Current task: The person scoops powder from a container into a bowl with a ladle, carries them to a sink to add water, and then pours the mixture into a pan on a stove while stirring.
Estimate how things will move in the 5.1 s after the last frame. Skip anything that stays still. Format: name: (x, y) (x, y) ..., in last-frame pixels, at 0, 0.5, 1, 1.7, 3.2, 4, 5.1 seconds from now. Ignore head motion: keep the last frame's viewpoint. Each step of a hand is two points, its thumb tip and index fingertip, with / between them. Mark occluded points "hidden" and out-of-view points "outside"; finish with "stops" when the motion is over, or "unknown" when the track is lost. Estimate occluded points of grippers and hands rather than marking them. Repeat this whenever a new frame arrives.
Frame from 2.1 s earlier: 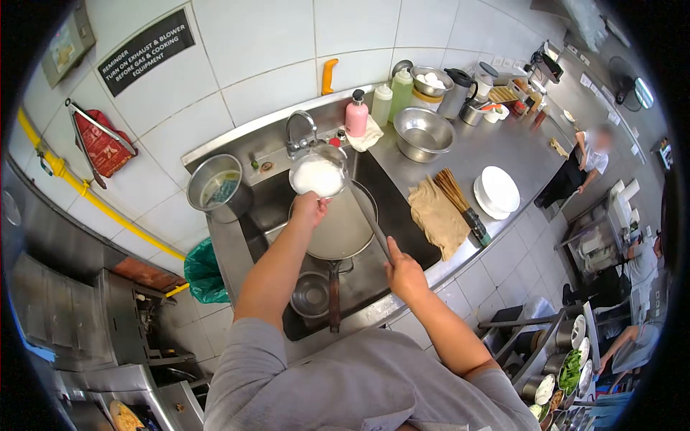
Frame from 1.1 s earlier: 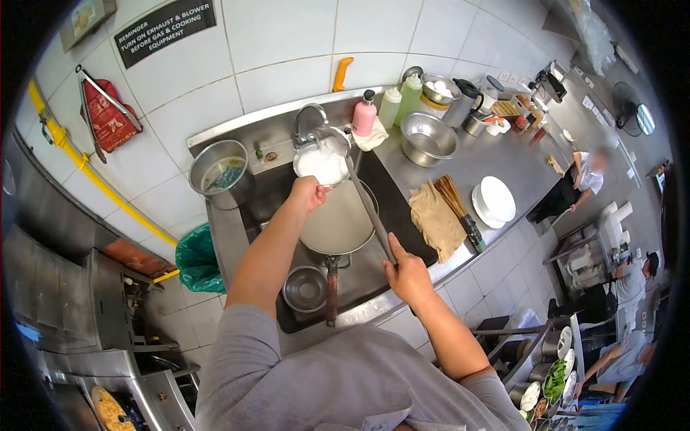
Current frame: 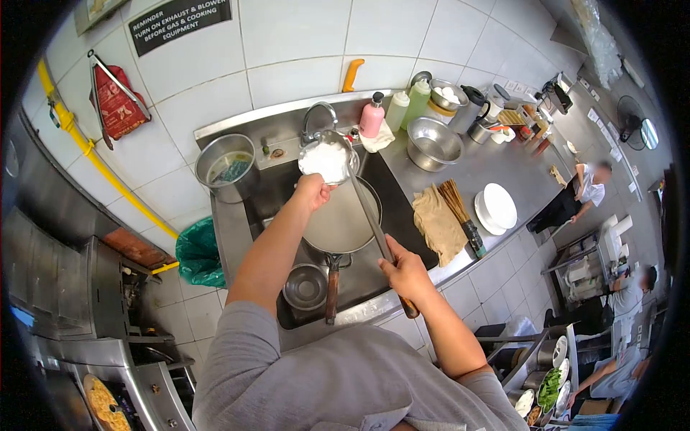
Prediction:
small steel bowl of white mixture: (327, 162) (329, 161) (331, 172) (333, 162) (239, 226) (230, 244) (229, 247)
long steel ladle with wooden handle: (371, 217) (373, 214) (378, 226) (374, 220) (303, 259) (285, 276) (292, 278)
left hand: (324, 181)/(328, 174) (325, 182)/(329, 174) (329, 189)/(333, 181) (328, 182)/(332, 175) (243, 246)/(247, 239) (230, 263)/(225, 262) (243, 266)/(248, 270)
right hand: (381, 259)/(387, 234) (387, 257)/(392, 231) (396, 242)/(393, 242) (385, 268)/(394, 242) (343, 301)/(336, 271) (325, 302)/(310, 291) (334, 313)/(318, 295)

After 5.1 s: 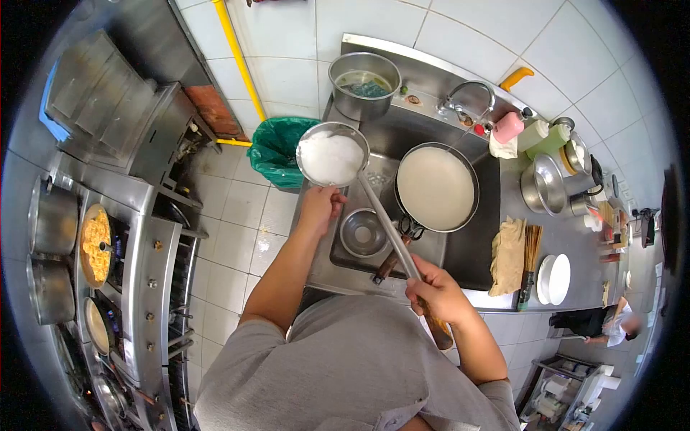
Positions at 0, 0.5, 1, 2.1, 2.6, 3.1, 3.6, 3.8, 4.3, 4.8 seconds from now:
long steel ladle with wooden handle: (388, 224) (390, 227) (396, 211) (396, 215) (394, 220) (391, 231) (405, 212) (411, 196) (390, 210) (394, 230)
left hand: (334, 182)/(337, 188) (319, 180)/(322, 186) (305, 179)/(305, 185) (309, 180)/(301, 167) (307, 177)/(305, 176) (317, 186)/(316, 176) (316, 182)/(318, 173) (319, 180)/(321, 170) (323, 180)/(322, 171) (329, 182)/(325, 169)
right hand: (408, 281)/(401, 255) (424, 275)/(407, 256) (421, 284)/(426, 245) (452, 275)/(440, 244) (421, 282)/(424, 247) (422, 277)/(406, 255) (426, 288)/(422, 250) (428, 289)/(434, 246) (413, 275)/(418, 241) (425, 277)/(409, 253)

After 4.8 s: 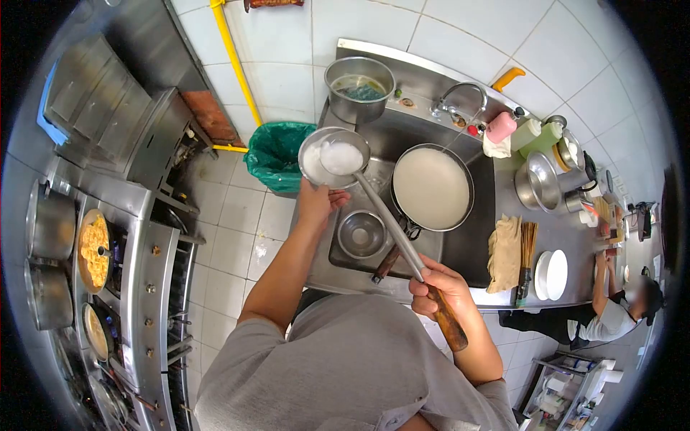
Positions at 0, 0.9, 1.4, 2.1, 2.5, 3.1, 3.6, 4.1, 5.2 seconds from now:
long steel ladle with wooden handle: (392, 226) (381, 222) (386, 228) (385, 218) (393, 214) (386, 215) (390, 211) (384, 219) (380, 222)
left hand: (327, 183)/(323, 171) (321, 180)/(316, 173) (319, 183)/(318, 173) (324, 178)/(321, 169) (323, 178)/(321, 168) (323, 178)/(321, 169) (353, 161)/(350, 135) (354, 158)/(350, 150) (329, 158)/(327, 156)
right hand: (424, 271)/(408, 249) (393, 275)/(391, 248) (403, 285)/(397, 256) (399, 270)/(393, 244) (409, 276)/(404, 249) (402, 268)/(397, 242) (411, 278)/(413, 245) (404, 284)/(406, 250) (400, 281)/(406, 251)

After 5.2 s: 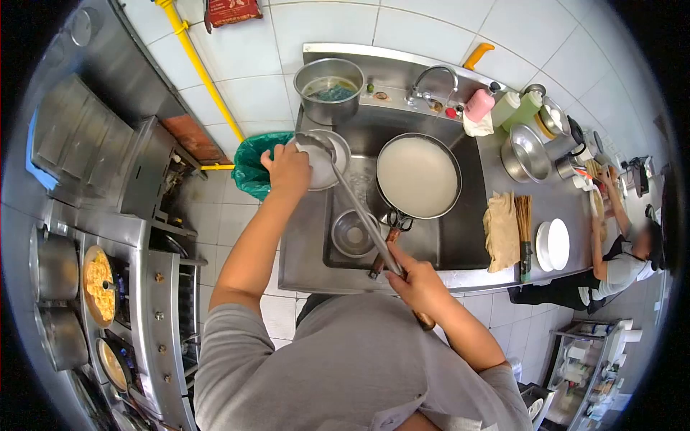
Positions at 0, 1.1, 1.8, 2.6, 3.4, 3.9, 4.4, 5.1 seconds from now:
small steel bowl of white mixture: (319, 159) (319, 159) (319, 159) (319, 159) (319, 159) (319, 159) (311, 167) (178, 367)
long steel ladle with wooden handle: (363, 218) (378, 214) (447, 224) (489, 182) (474, 158) (493, 209) (526, 200) (215, 324)
left hand: (307, 163)/(306, 162) (311, 151)/(310, 146) (414, 189)/(414, 171) (459, 106)/(451, 99) (444, 105)/(452, 103) (383, 161)/(378, 162) (314, 187)/(316, 178) (191, 382)/(195, 379)
right hand: (392, 273)/(394, 243) (412, 268)/(411, 238) (467, 247)/(456, 243) (501, 227)/(496, 212) (488, 207)/(492, 184) (496, 250)/(499, 236) (506, 246)/(514, 230) (260, 358)/(251, 342)

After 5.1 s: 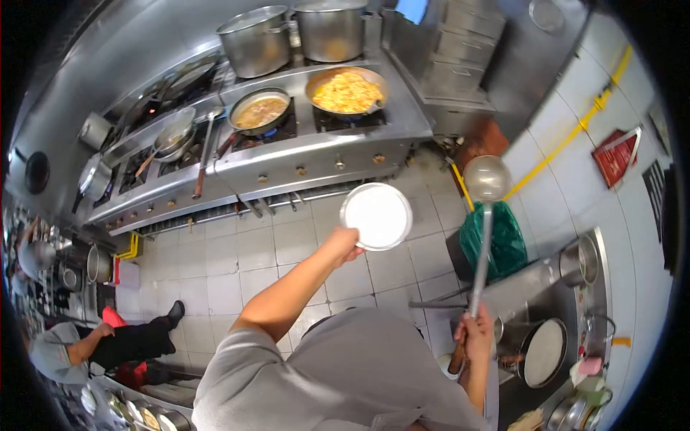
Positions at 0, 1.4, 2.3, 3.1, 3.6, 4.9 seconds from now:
small steel bowl of white mixture: (376, 217) (178, 180) (187, 153) (191, 142) (217, 103) (219, 95)
long steel ladle with wooden handle: (482, 264) (268, 104) (274, 103) (268, 109) (272, 113) (267, 105)
left hand: (358, 233)/(362, 237) (178, 200)/(180, 200) (184, 171)/(187, 172) (185, 160)/(189, 161) (210, 118)/(212, 120) (212, 109)/(215, 111)
right hand: (466, 312)/(469, 299) (285, 117)/(283, 105) (286, 123)/(288, 111) (286, 123)/(286, 113) (274, 119)/(278, 117) (284, 111)/(284, 107)

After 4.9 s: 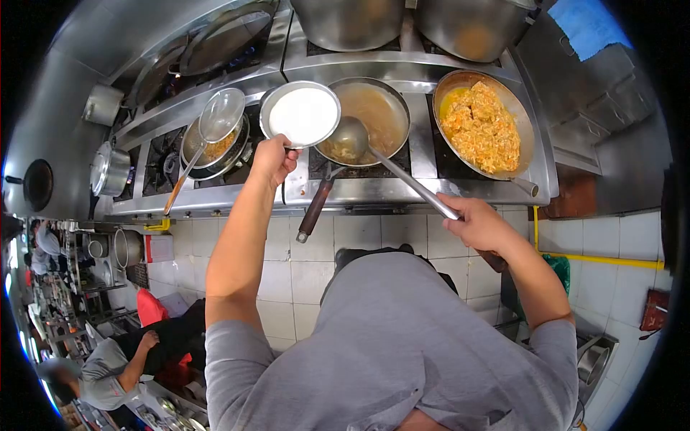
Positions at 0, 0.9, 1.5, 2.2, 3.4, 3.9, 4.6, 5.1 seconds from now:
small steel bowl of white mixture: (301, 114) (296, 119) (294, 118) (293, 116) (306, 105) (316, 90) (320, 84) (319, 85)
long steel ladle with wooden handle: (411, 182) (406, 180) (404, 169) (404, 179) (421, 148) (411, 166) (408, 188) (417, 162)
left hand: (288, 139)/(292, 140) (284, 144)/(289, 146) (282, 142)/(286, 145) (281, 140)/(285, 143) (292, 128)/(298, 130) (302, 113)/(306, 116) (304, 107)/(308, 111) (303, 108)/(308, 110)
right hand: (447, 224)/(440, 196) (438, 212)/(426, 187) (439, 213)/(431, 183) (439, 222)/(431, 191) (447, 192)/(443, 165) (426, 203)/(417, 185) (421, 209)/(412, 194) (435, 208)/(435, 180)

